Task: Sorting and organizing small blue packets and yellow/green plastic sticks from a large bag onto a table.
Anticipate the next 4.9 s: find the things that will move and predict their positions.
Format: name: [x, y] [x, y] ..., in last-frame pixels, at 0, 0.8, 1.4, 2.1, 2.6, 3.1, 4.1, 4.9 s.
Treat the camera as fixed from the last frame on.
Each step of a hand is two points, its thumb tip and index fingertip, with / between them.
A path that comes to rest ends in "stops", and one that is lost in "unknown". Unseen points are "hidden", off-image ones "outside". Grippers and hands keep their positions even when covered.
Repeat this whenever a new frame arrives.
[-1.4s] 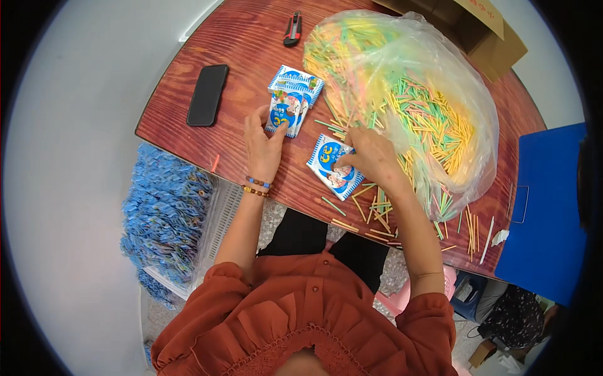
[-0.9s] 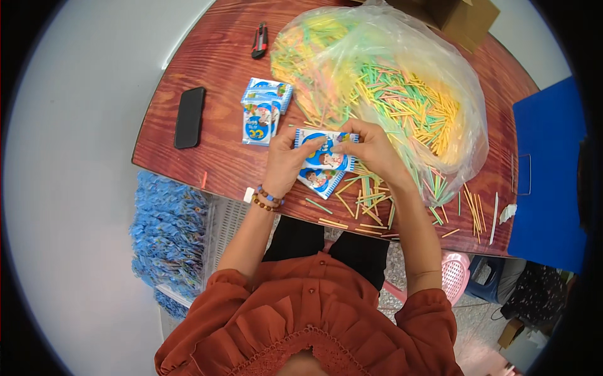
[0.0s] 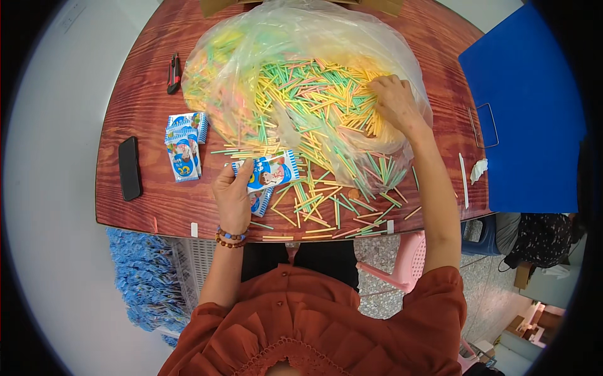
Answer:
blue and white packet: [267, 172] [263, 171] [263, 171] [261, 153] [254, 150] [246, 131] [182, 163] [186, 162]
blue and white packet: [259, 199] [259, 199] [259, 199] [259, 199] [259, 199] [259, 199] [259, 199] [244, 189]
bunch of yellow and green sticks: hidden [377, 81] [378, 83] [322, 122] [291, 129] hidden hidden hidden
left hand: [247, 161]/[254, 166] [244, 162]/[250, 164] [243, 161]/[249, 163] [237, 148]/[249, 150] [232, 152]/[243, 149] [229, 140]/[240, 127] [174, 172]/[173, 171] [179, 168]/[170, 170]
right hand: [380, 98]/[373, 86] [381, 88]/[374, 81] [373, 80]/[371, 81] [322, 113]/[307, 108] [289, 123]/[272, 112] [268, 123]/[252, 97] [299, 111]/[296, 101] [261, 181]/[270, 173]

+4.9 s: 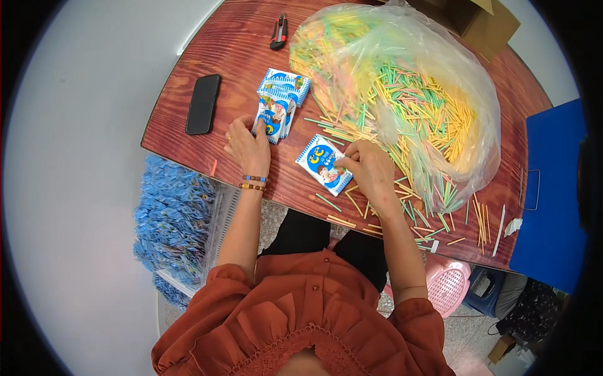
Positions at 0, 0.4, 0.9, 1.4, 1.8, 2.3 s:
blue and white packet: [325, 164] [333, 166] [356, 154] [351, 153] stops
left hand: [261, 121]/[249, 120] [315, 137]/[305, 122] [346, 140]/[347, 138] [333, 134]/[340, 142] stops
right hand: [343, 163]/[354, 159] [355, 150]/[359, 149] [367, 154]/[363, 151] [467, 129]/[464, 128] [457, 130]/[454, 118] [456, 131]/[454, 121]

